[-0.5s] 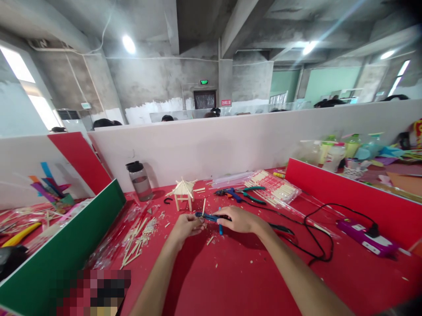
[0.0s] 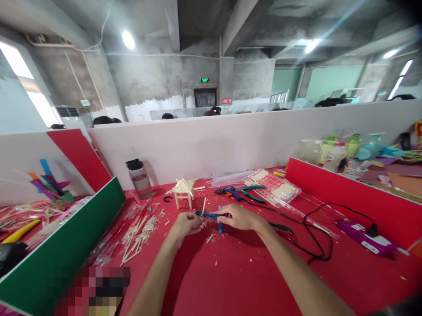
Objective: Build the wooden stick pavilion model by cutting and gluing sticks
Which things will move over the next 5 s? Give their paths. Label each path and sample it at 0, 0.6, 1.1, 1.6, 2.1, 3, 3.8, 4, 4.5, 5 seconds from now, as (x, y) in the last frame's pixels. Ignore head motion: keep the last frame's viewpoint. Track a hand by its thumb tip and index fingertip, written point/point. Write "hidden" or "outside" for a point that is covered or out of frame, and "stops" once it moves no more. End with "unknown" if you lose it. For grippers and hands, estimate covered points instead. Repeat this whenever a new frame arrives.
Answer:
left hand: (207, 217)/(204, 223) (207, 218)/(203, 223) (205, 220)/(201, 227) (200, 223)/(195, 221) (204, 221)/(207, 211) (203, 223)/(206, 214) stops
right hand: (219, 220)/(212, 219) (219, 220)/(210, 218) (220, 213)/(213, 211) (221, 210)/(213, 208) (218, 216)/(212, 218) (216, 218)/(210, 219) (216, 218)/(210, 220) (216, 218)/(209, 219) (216, 218)/(210, 220) (216, 218)/(209, 217)

